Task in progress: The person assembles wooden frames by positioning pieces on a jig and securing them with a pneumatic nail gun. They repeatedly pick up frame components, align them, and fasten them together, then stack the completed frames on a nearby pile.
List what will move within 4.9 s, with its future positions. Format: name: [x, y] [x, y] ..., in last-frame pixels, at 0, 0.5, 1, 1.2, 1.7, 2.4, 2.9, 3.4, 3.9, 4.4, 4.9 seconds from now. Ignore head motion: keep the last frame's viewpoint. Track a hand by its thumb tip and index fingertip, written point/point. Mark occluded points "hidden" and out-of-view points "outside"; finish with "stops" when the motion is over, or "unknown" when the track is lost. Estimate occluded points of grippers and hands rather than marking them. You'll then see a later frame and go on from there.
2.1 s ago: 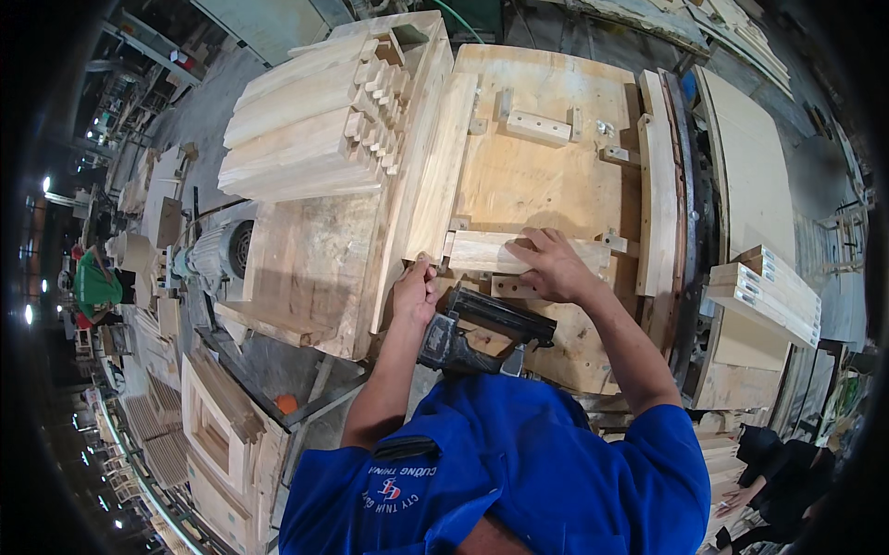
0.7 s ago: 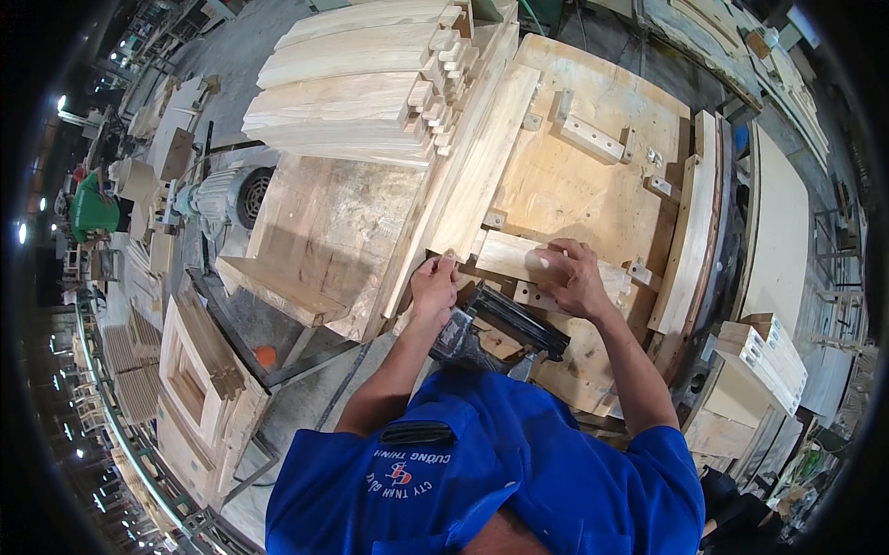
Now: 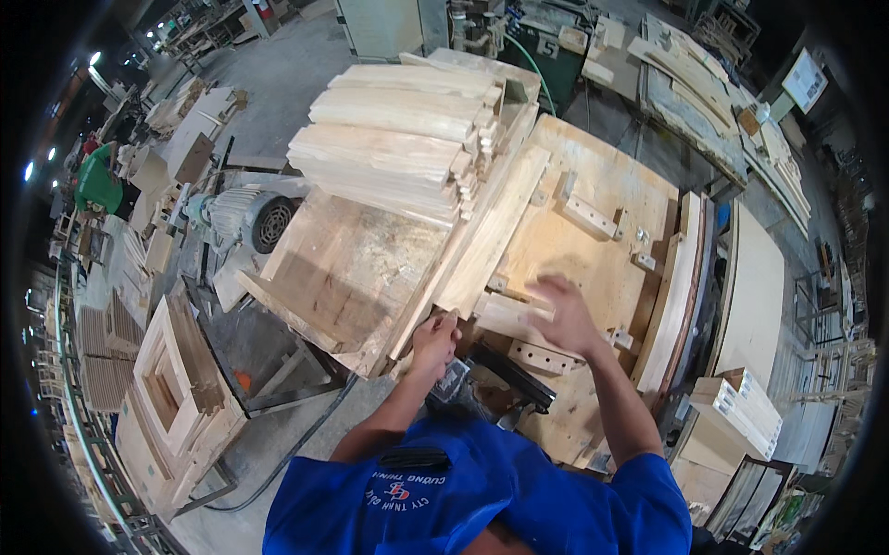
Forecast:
wooden rail with tenon ends: [396, 111] [399, 108] [397, 111] [475, 172] [592, 267] [600, 190] [597, 202] [621, 212] stops
left hand: [453, 313]/[456, 321] [445, 319]/[451, 316] [469, 238]/[476, 229] [469, 196]/[473, 182] [584, 276]/[584, 275] [507, 237]/[516, 214] [503, 246]/[512, 222] [511, 228]/[513, 201] [541, 233]/[541, 198] [608, 335]/[616, 313] [606, 519]/[613, 511]
right hand: [527, 316]/[532, 285] [487, 97]/[510, 90] [510, 131]/[516, 110] [596, 230]/[598, 215] [615, 336]/[636, 292] [602, 214]/[600, 188] [583, 218]/[588, 203] [509, 332]/[518, 309] unknown

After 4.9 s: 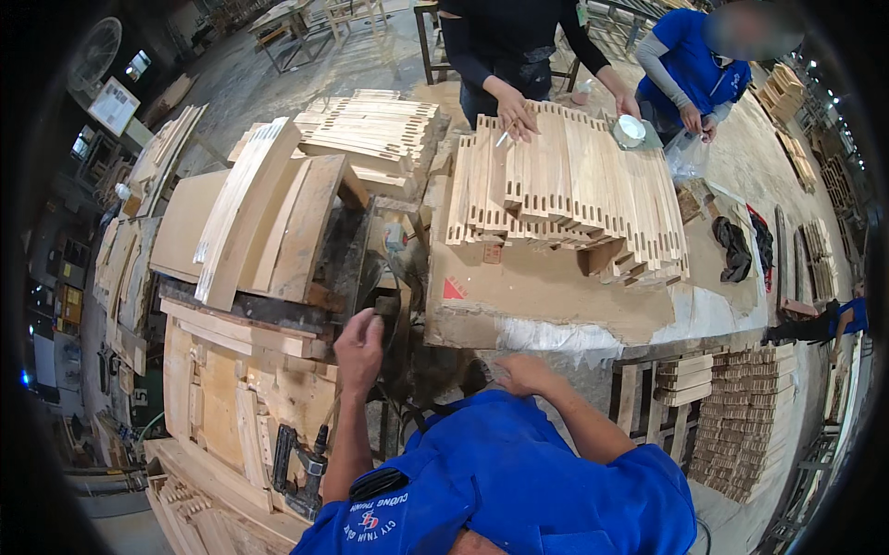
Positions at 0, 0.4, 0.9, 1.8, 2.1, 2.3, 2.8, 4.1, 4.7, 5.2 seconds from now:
long mortised wooden stile: hidden hidden hidden hidden hidden [208, 209] [193, 248] [196, 397] [200, 374] [219, 363]
bundle of mortised wooden stiles: [250, 211] [250, 211] [250, 211] [251, 229] stops
left hand: [374, 320]/[369, 311] [352, 280]/[350, 271] [204, 280]/[195, 268] [262, 307]/[238, 295] [220, 276]/[191, 267] [230, 253]/[208, 246] [195, 305]/[202, 289] [256, 437]/[250, 420] [209, 353]/[214, 350] [220, 350]/[228, 353]
right hand: [495, 383]/[494, 362] [518, 375]/[522, 358] [482, 366]/[488, 348] [421, 390]/[429, 368] [429, 402]/[435, 379] [426, 399]/[434, 377] [428, 405]/[434, 384] [222, 392]/[217, 362] [231, 381]/[213, 350] [270, 443]/[249, 430]

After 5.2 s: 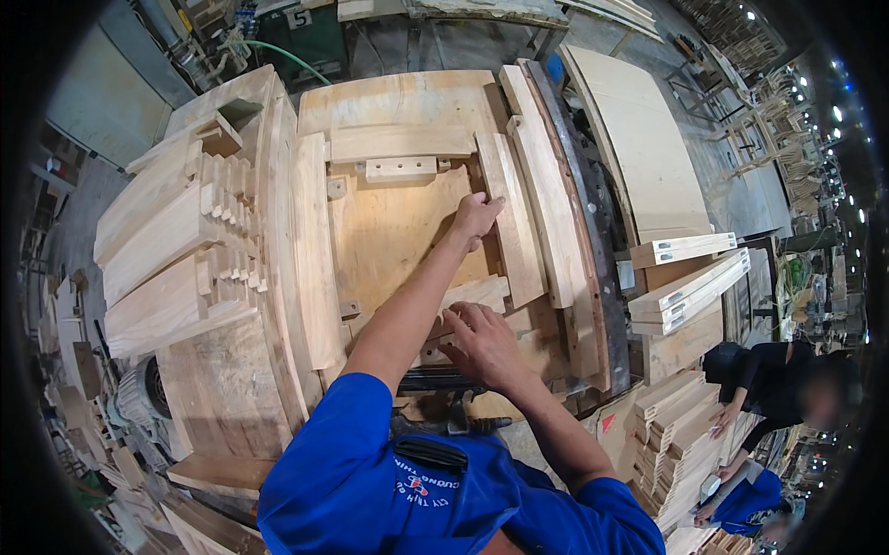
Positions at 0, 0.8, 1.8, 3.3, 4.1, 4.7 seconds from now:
wooden rail with tenon ends: [451, 302] [446, 318] [443, 312] [417, 322] stops
left hand: [505, 197]/[502, 207] [502, 193]/[500, 197] [508, 191]/[508, 196] [465, 342]/[448, 279] stops
right hand: [447, 350]/[448, 311] [429, 341]/[443, 293] [432, 339]/[446, 290] [411, 435]/[411, 402] [411, 435]/[405, 391] [409, 433]/[400, 388]

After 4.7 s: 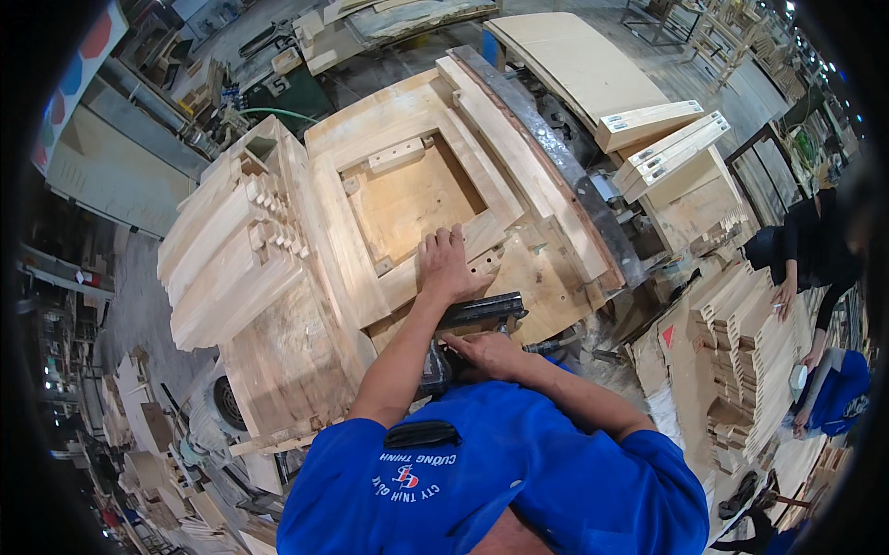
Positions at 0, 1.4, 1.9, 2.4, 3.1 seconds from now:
pneumatic nail gun: [472, 333] [555, 246] [527, 215] [525, 212] [468, 111]
left hand: [489, 276]/[456, 225] [506, 269]/[503, 270] [539, 264]/[535, 278] [541, 264]/[537, 276] [475, 147]/[473, 160]
right hand: [464, 378]/[444, 333] [558, 255]/[553, 249] [532, 198]/[521, 212] [532, 196]/[521, 210] [459, 86]/[458, 99]

